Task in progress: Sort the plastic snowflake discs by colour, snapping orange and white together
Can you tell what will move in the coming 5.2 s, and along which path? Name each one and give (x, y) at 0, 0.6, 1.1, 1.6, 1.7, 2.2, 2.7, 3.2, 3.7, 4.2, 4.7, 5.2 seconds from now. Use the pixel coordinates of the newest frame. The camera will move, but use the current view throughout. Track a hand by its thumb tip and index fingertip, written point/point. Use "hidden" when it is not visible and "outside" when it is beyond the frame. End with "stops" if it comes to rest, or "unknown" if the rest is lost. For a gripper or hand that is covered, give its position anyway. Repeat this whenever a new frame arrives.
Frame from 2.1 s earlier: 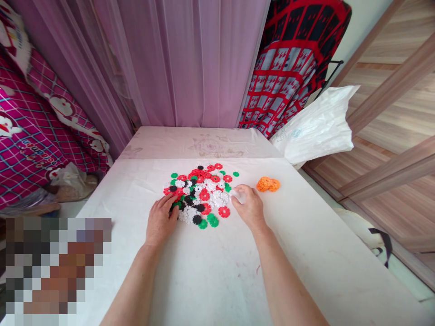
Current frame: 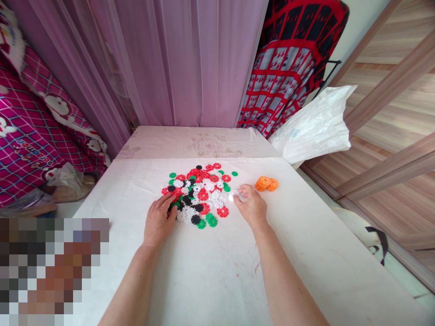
white snowflake disc: hidden hidden hidden (219, 203) (219, 203) (237, 197) (238, 195) hidden hidden hidden hidden hidden
white snowflake disc: hidden hidden hidden hidden hidden hidden hidden (214, 204) (214, 207) (237, 192) (237, 193) hidden
right hand: (236, 196)/(239, 188) (246, 200)/(239, 203) (243, 201)/(235, 202) (217, 208)/(221, 203) (218, 208)/(221, 203) (232, 197)/(234, 194) (233, 194)/(236, 192) (217, 207)/(215, 204) (213, 211)/(213, 207) (235, 193)/(237, 191) (235, 194)/(237, 190) (223, 209)/(219, 207)

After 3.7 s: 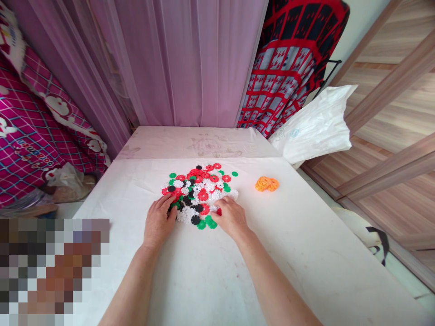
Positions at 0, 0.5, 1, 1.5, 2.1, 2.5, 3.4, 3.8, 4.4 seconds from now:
white snowflake disc: (214, 207) (237, 192) (237, 193) hidden hidden hidden hidden hidden hidden
white snowflake disc: hidden hidden hidden (214, 204) (215, 205) (238, 191) hidden hidden hidden
right hand: (213, 211)/(213, 207) (235, 193)/(238, 191) (235, 195)/(237, 191) (224, 209)/(220, 207) (216, 209)/(218, 206) (237, 193)/(239, 190) (246, 182)/(242, 180) (216, 201)/(217, 195) (224, 193)/(224, 191)

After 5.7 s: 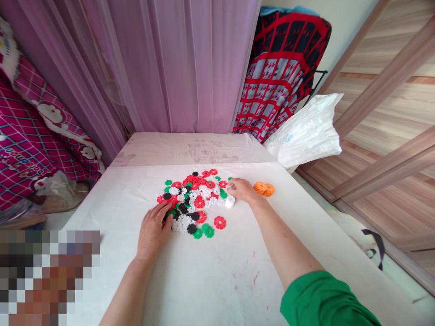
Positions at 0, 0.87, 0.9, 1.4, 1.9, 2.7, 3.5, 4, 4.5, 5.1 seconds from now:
stack of white snowflake discs: (230, 202) (230, 202) (230, 202) (230, 202) (230, 202) (239, 198) (243, 197) (247, 193) stops
white snowflake disc: (230, 187) (232, 197) (232, 197) hidden hidden hidden hidden hidden hidden hidden
right hand: (229, 191)/(226, 187) (233, 202)/(229, 196) (233, 202)/(229, 196) (223, 200)/(221, 198) (227, 187)/(223, 185) (236, 202)/(244, 187) (241, 212)/(237, 206) (245, 204)/(241, 199) (247, 202)/(243, 198) (236, 208)/(231, 204)

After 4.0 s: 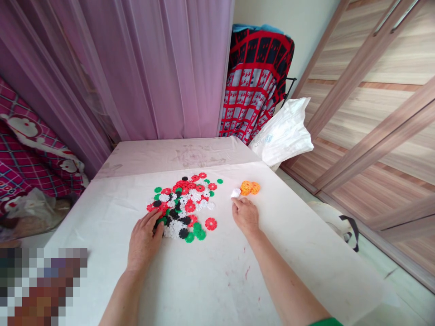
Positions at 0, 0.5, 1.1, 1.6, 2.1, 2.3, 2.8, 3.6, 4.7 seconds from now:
white snowflake disc: hidden hidden hidden hidden hidden hidden (204, 203) (214, 207) hidden
right hand: (235, 204)/(231, 200) (237, 202)/(233, 199) (227, 209)/(221, 205) (210, 209)/(209, 205) (214, 207)/(210, 201) (206, 207)/(208, 201) (203, 204)/(204, 202) (215, 209)/(214, 206) (192, 228)/(191, 230)

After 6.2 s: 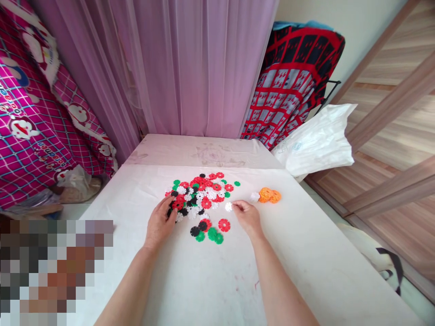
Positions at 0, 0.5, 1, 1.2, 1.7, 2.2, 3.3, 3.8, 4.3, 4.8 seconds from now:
white snowflake disc: hidden hidden hidden hidden hidden (214, 217) (225, 223) (229, 209) stops
left hand: (174, 208)/(175, 197) (175, 208)/(176, 198) (175, 208)/(176, 198) (175, 208)/(176, 198) (204, 242)/(199, 208) (192, 226)/(187, 207) (198, 236)/(193, 210) (203, 222)/(195, 202) (167, 206)/(164, 195) (168, 206)/(165, 197)
right hand: (232, 204)/(230, 206) (229, 209)/(233, 207) (228, 209)/(230, 208) (227, 209)/(230, 207) (225, 229)/(229, 221) (213, 221)/(212, 220) (228, 228)/(227, 220) (230, 216)/(231, 213) (229, 208)/(231, 206) (228, 209)/(227, 204)

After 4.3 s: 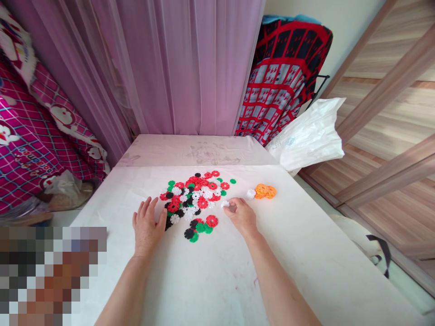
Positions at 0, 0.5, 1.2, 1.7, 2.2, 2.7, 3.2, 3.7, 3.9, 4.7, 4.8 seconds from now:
white snowflake disc: hidden hidden (208, 194) (207, 194) (207, 200) (227, 198) (226, 204) (225, 205) (225, 204) (225, 206) hidden
right hand: (226, 207)/(227, 204) (224, 208)/(224, 203) (221, 192)/(211, 188) (210, 195)/(208, 193) (207, 203)/(205, 201) (225, 200)/(227, 192) (231, 208)/(229, 200) (227, 207)/(226, 207) (227, 205)/(226, 204) (229, 199)/(229, 201) (223, 197)/(227, 199)

